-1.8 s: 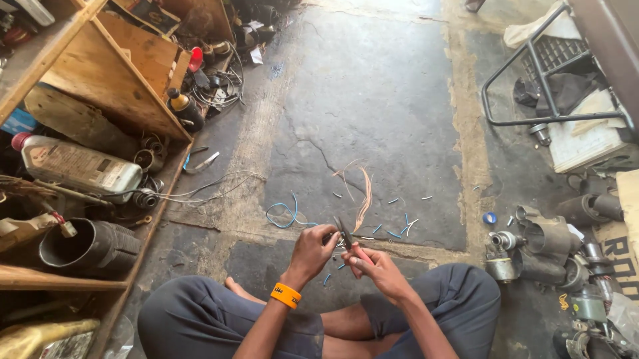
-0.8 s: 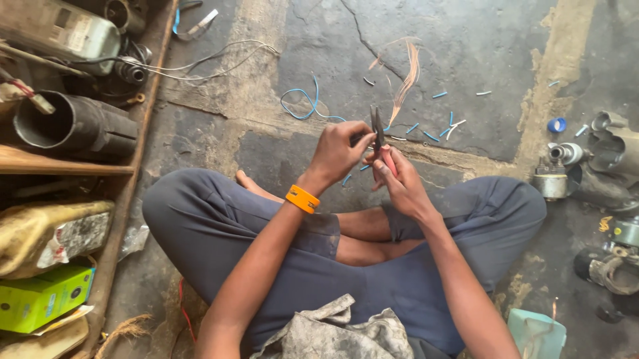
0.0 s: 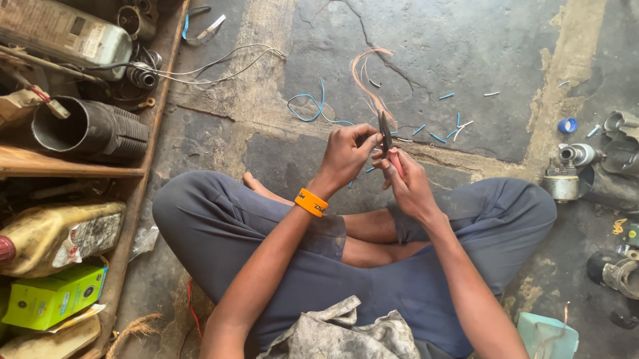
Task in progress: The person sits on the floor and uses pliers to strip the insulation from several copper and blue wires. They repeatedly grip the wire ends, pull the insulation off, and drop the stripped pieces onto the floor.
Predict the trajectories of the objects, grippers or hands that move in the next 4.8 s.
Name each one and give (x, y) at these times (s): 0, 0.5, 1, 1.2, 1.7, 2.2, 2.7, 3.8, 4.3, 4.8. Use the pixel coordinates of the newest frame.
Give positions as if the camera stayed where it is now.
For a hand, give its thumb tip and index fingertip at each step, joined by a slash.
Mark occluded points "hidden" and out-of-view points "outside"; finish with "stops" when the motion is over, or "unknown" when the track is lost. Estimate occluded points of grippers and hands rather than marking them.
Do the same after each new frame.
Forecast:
red-handled pliers: (388, 147) (386, 146) (387, 147) (387, 147) (392, 138) (364, 147) (367, 149) (377, 132) (380, 130) (382, 130)
blue wire with exposed copper strands: (379, 138) (377, 138) (379, 138) (379, 138) (381, 126) (363, 108) (348, 105) (368, 126) stops
left hand: (377, 136)/(379, 137) (378, 140)/(373, 140) (378, 139)/(374, 139) (377, 137)/(376, 141) (378, 134)/(380, 147) (373, 107)/(383, 111) (356, 131)/(355, 112) (373, 132)/(365, 132) (374, 132)/(365, 136) (377, 131)/(359, 139)
right hand: (384, 161)/(377, 155) (383, 161)/(375, 162) (383, 162)/(379, 166) (382, 162)/(375, 154) (390, 152)/(385, 159) (369, 148)/(363, 164) (369, 150)/(363, 161) (379, 145)/(373, 157) stops

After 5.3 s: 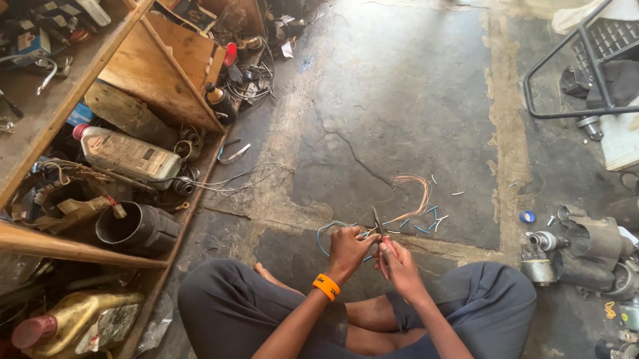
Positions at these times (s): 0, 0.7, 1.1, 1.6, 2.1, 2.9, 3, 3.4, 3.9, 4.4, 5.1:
red-handled pliers: (381, 233) (383, 233) (385, 230) (400, 227) (414, 218) (422, 223) (420, 221) (416, 223) (416, 221) (581, 243) (393, 254)
blue wire with exposed copper strands: (371, 230) (368, 230) (367, 230) (370, 231) (367, 228) (335, 229) (326, 224) (313, 221) (296, 217) (166, 237) (301, 232)
left hand: (377, 235)/(362, 242) (378, 236)/(359, 238) (372, 238)/(355, 239) (373, 240)/(353, 241) (365, 236)/(344, 242) (327, 232)/(309, 237) (320, 227)/(301, 233) (303, 224)/(281, 232) (284, 219)/(262, 231) (174, 237)/(146, 261) (302, 236)/(280, 244)
right hand: (383, 241)/(375, 254) (385, 239)/(377, 244) (388, 239)/(381, 239) (402, 237)/(398, 238) (415, 229)/(412, 231) (423, 234)/(421, 230) (421, 233)/(419, 231) (418, 236)/(417, 232) (417, 234)/(418, 233) (595, 240)/(592, 233) (390, 259)/(389, 276)

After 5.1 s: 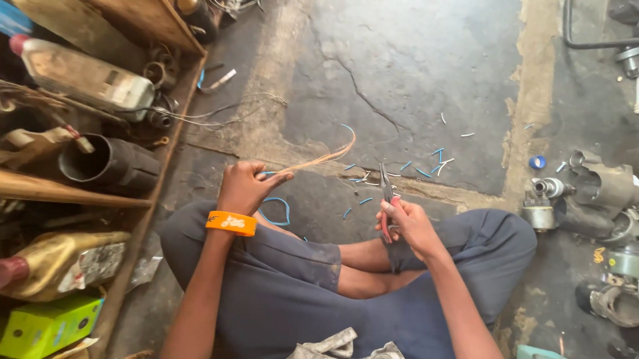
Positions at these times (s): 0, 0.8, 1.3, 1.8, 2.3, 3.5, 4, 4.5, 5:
red-handled pliers: (387, 195) (385, 181) (378, 179) (381, 165) (420, 153) (493, 152) (385, 174) (382, 180) (373, 177)
blue wire with exposed copper strands: (288, 171) (286, 181) (288, 181) (290, 176) (363, 215) (310, 191) (310, 184) (315, 184) (324, 184)
left hand: (289, 176)/(264, 183) (290, 184)/(267, 186) (292, 182)/(270, 183) (294, 176)/(273, 171) (365, 231)/(344, 240) (306, 191)/(296, 203) (305, 185)/(294, 201) (312, 181)/(291, 204) (319, 185)/(296, 208)
right hand: (384, 201)/(381, 217) (388, 185)/(398, 191) (381, 184)/(388, 187) (383, 173)/(395, 176) (417, 158)/(420, 166) (482, 152)/(474, 162) (396, 189)/(389, 189) (391, 189)/(386, 195) (383, 190)/(379, 193)

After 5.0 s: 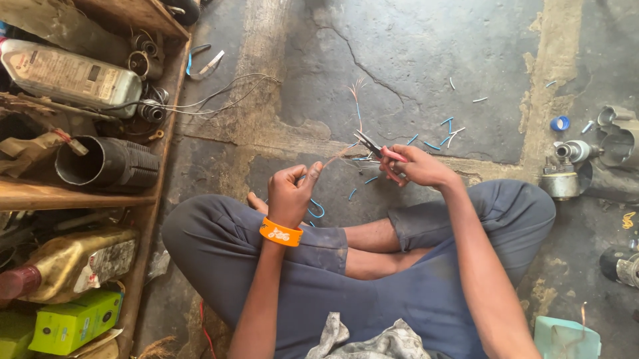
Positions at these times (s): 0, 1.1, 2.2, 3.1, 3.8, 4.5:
red-handled pliers: (378, 152) (424, 115) (430, 111) (431, 113) stops
blue wire with exposed copper strands: (324, 164) (331, 163) (374, 182) (384, 198) (386, 210) (381, 234)
left hand: (319, 165)/(298, 191) (318, 167)/(305, 191) (379, 203)/(350, 214) (390, 217)/(366, 235) (393, 230)/(370, 249) (388, 252)/(366, 274)
right hand: (390, 165)/(385, 168) (420, 116)/(407, 127) (427, 114)/(413, 122) (428, 115)/(419, 122) stops

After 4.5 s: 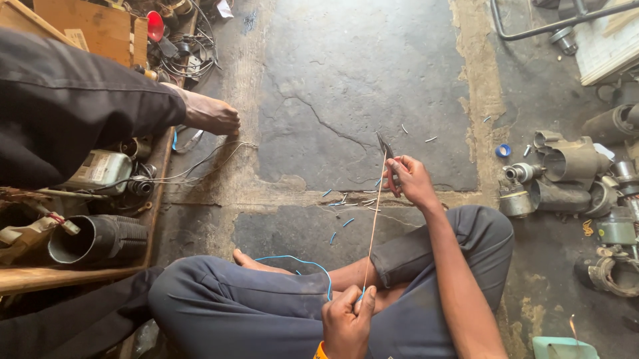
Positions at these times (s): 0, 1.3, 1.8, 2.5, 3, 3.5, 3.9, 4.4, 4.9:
red-handled pliers: (389, 159) (399, 157) (372, 190) (362, 210) stops
blue wire with exposed copper strands: (366, 271) (339, 252) (295, 205) (342, 222) (345, 255) stops
dirty grey rag: hidden outside outside outside (369, 314) (368, 251) (384, 310) (316, 290) (302, 274)
left hand: (372, 287)/(355, 312) (344, 260)/(334, 275) (299, 210)/(300, 207) (334, 228)/(333, 225) (341, 324)/(356, 295) (369, 309)/(371, 296) (386, 291)/(397, 291) (306, 273)/(309, 258) (283, 266)/(282, 253)
right hand: (391, 160)/(388, 167) (398, 158)/(393, 166) (377, 194)/(384, 200) (451, 251)/(482, 225) (390, 342)/(375, 329) (424, 295)/(409, 280) (389, 292)/(384, 279) (295, 303)/(305, 265) (302, 289)/(305, 275)

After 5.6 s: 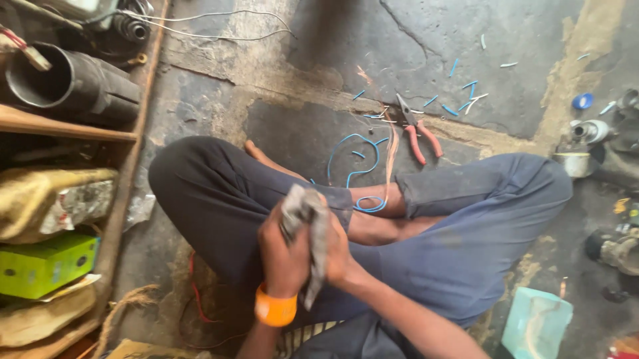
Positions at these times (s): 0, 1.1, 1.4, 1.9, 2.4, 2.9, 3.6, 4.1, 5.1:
red-handled pliers: (413, 125) (419, 119) (448, 103) (414, 128) (398, 135) (388, 135) stops
blue wire with exposed copper strands: (379, 194) (386, 169) (381, 139) (333, 94) (348, 104) (377, 129) (378, 128) (376, 132) (375, 120)
dirty grey rag: (306, 229) (325, 278) stops
left hand: (309, 215)/(309, 195) (398, 208)/(388, 192) (385, 147)/(377, 144) (324, 88)/(323, 95) (348, 111)/(355, 102) (372, 129)/(372, 128) (373, 125)/(374, 123) (372, 124)/(369, 125) (375, 127)/(373, 128)
right hand: (314, 221)/(305, 209) (414, 131)/(429, 135) (429, 121)/(425, 121) (414, 139)/(398, 133) (396, 152)/(386, 139) (391, 150)/(382, 129) (386, 152)/(378, 138) (381, 149)/(378, 138) (381, 153)/(381, 152)

